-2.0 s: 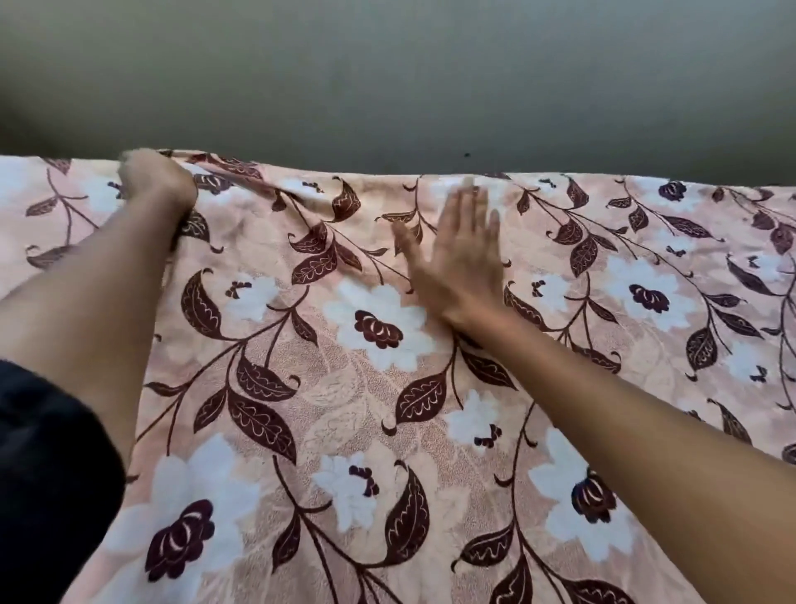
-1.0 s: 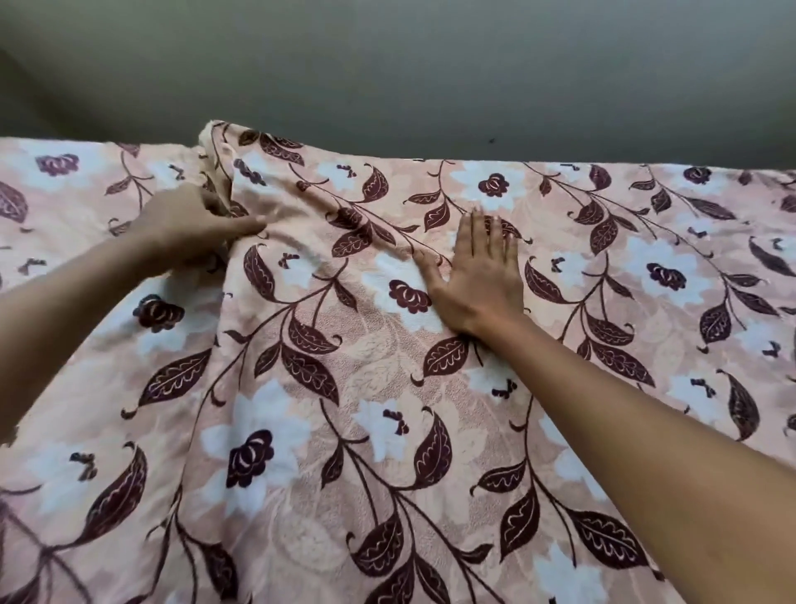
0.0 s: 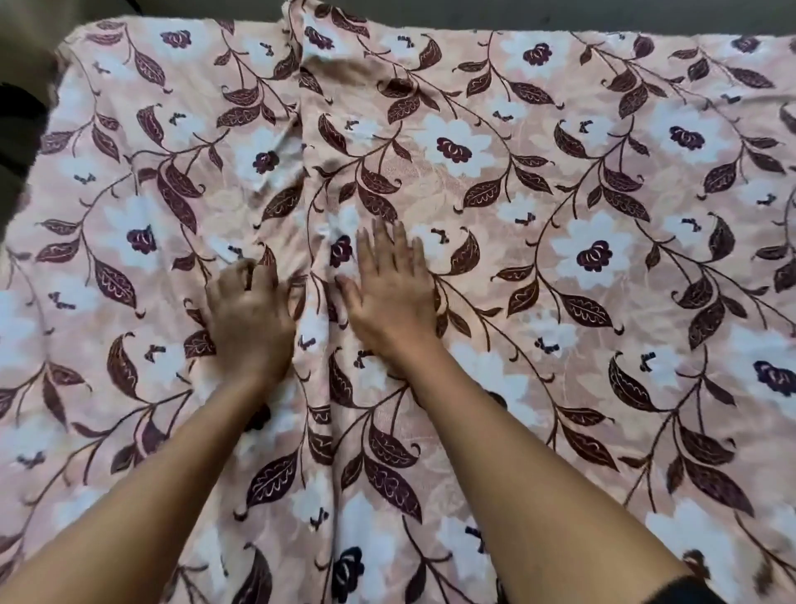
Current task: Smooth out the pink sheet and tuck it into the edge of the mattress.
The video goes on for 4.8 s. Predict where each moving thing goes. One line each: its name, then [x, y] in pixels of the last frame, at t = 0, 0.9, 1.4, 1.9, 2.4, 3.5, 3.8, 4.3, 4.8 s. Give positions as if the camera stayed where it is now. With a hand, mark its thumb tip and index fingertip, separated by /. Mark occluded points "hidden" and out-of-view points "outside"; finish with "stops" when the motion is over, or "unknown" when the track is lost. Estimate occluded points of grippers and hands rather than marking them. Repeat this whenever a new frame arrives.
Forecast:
pink floral bedsheet: [435, 299] [366, 516] outside outside outside outside outside outside outside
left hand: [284, 283]/[265, 278] [151, 581]/[134, 577] outside outside outside outside outside outside outside
right hand: [347, 266]/[370, 219] outside/[458, 545] outside outside outside outside outside outside outside

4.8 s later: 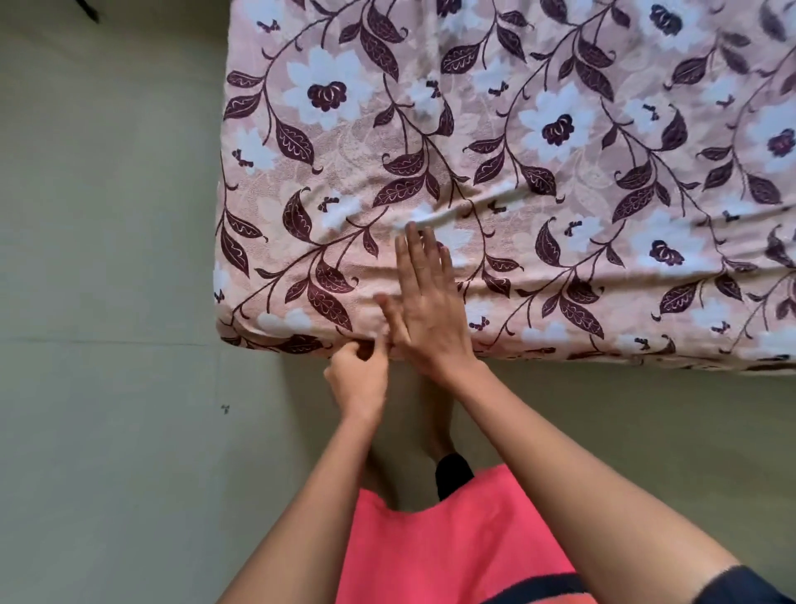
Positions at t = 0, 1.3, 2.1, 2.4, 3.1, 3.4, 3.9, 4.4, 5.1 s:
pink floral bedsheet: [510, 181] [561, 155] [590, 149] [590, 153] [589, 154] [563, 131] [491, 85] [465, 58] [482, 29]
left hand: [381, 328]/[380, 349] [569, 274]/[584, 225] [436, 185]/[399, 141] [464, 80]/[413, 65] [403, 68]/[383, 50] [370, 55]/[332, 52] [211, 26]/[197, 36] outside outside
right hand: [379, 284]/[405, 233] [578, 304]/[610, 271] [491, 259]/[535, 211] [675, 202]/[722, 182] [622, 216]/[672, 188] [460, 226]/[502, 177] [430, 109]/[490, 80] [416, 59]/[480, 37] [439, 22]/[508, 16]

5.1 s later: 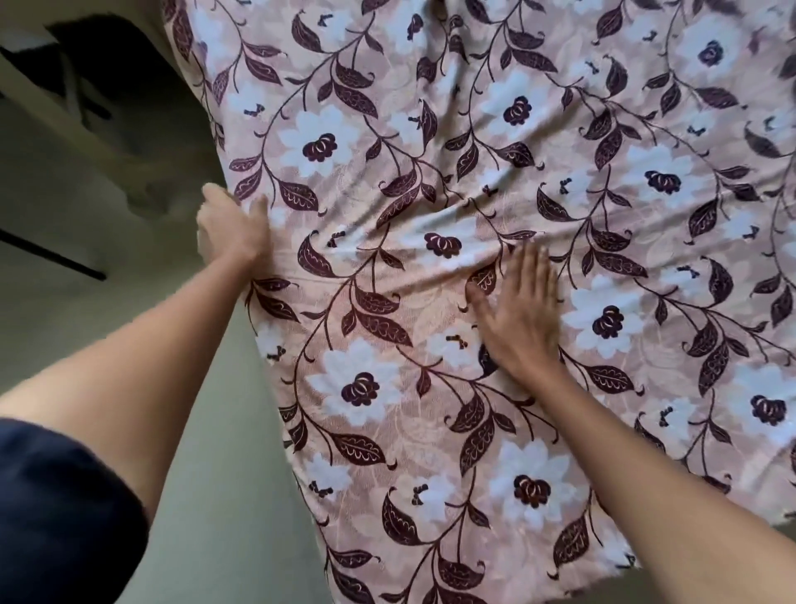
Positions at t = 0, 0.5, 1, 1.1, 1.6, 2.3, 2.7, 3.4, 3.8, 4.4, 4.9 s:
pink floral bedsheet: [510, 274] [462, 249] [412, 202] [411, 199] [419, 149] [427, 81] [415, 57] [422, 6] [430, 10] outside outside
left hand: [253, 192]/[225, 200] [218, 160]/[210, 171] [197, 118]/[204, 134] [197, 106]/[196, 123] [188, 75]/[192, 89] outside/[166, 3] outside outside outside outside outside
right hand: [468, 283]/[524, 244] [253, 289]/[298, 232] [214, 202]/[263, 157] [222, 205]/[267, 157] [239, 121]/[294, 87] [218, 48]/[257, 1] [329, 10]/outside outside outside outside outside

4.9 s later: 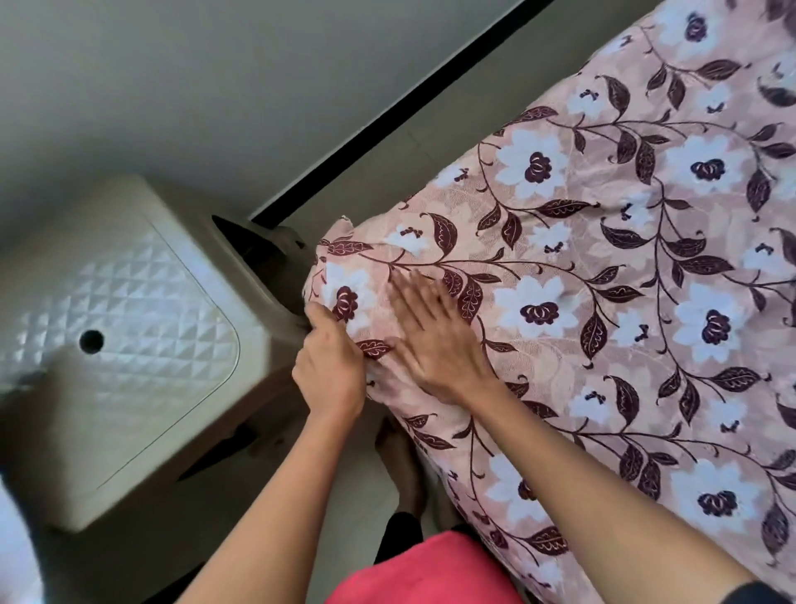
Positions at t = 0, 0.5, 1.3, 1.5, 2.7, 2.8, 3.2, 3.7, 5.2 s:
pink floral bedsheet: [597, 305] [570, 306] [602, 425] [582, 426] [524, 435] [535, 460] [600, 493] outside [636, 597]
left hand: [331, 327]/[321, 320] [345, 373]/[333, 372] [371, 464]/[359, 444] [362, 447]/[356, 418] [377, 402]/[371, 391] [408, 424]/[401, 410] [447, 446]/[444, 426] outside [535, 534]/outside
right hand: [389, 331]/[396, 277] [380, 364]/[390, 307] [435, 494]/[446, 452] [435, 502]/[425, 457] [401, 436]/[400, 420] [424, 462]/[420, 444] [498, 508]/[495, 493] outside [570, 590]/outside

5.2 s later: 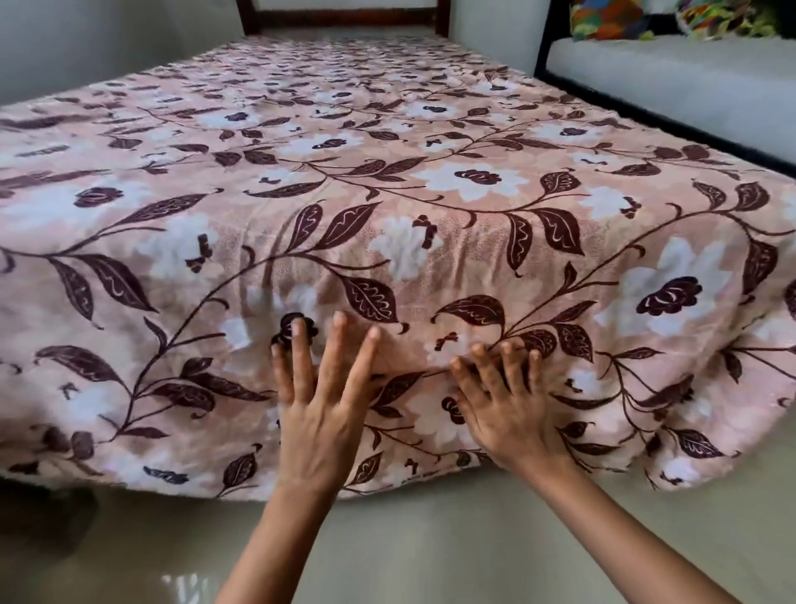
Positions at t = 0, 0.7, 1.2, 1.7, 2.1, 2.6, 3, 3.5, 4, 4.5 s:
pink floral bedsheet: [398, 249] [376, 252] [377, 244] [381, 211] [387, 228] [426, 223] [489, 222] [537, 211] [569, 223] [570, 220]
left hand: [351, 377]/[366, 320] [355, 358]/[366, 319] [336, 289]/[382, 250] [366, 245]/[390, 180] [334, 328]/[395, 272] [491, 356]/[514, 291] [595, 353]/[575, 254] [624, 292]/[614, 176] [599, 327]/[595, 239] [681, 324]/[785, 262]
right hand: [450, 385]/[457, 351] [428, 359]/[436, 313] [509, 259]/[447, 238] [398, 317]/[415, 288] [455, 447]/[457, 429] [552, 437]/[565, 401] [600, 394]/[613, 358] [564, 331]/[590, 310] [663, 469]/[673, 427] [661, 436]/[678, 383]

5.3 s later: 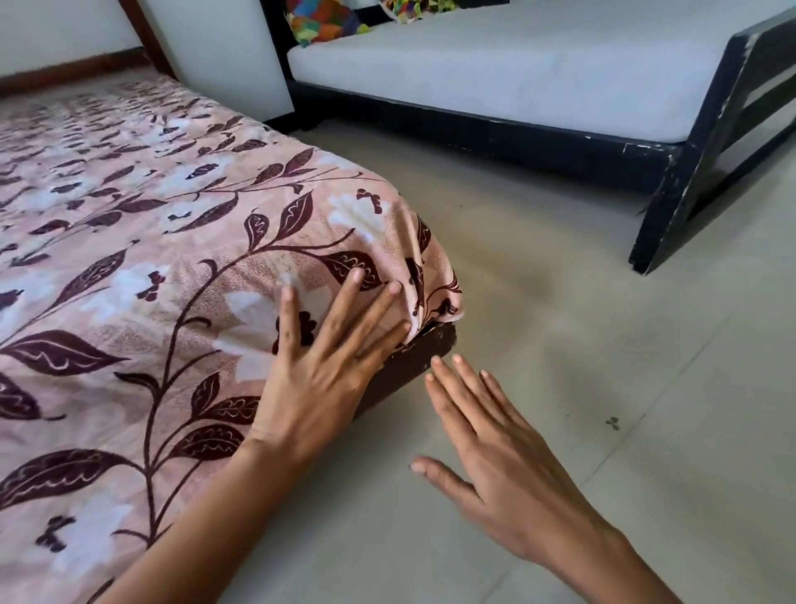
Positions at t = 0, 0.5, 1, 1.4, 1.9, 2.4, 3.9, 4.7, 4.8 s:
pink floral bedsheet: [187, 286] [82, 323] outside outside outside outside outside outside outside
left hand: [358, 354]/[406, 304] [323, 413]/[360, 354] [114, 502]/[38, 456] [114, 493]/[31, 457] [79, 488]/[28, 453] outside outside outside outside
right hand: [411, 449]/[431, 374] [392, 424]/[398, 365] [263, 583]/[256, 507] outside/[216, 498] outside/[194, 489] outside outside outside outside

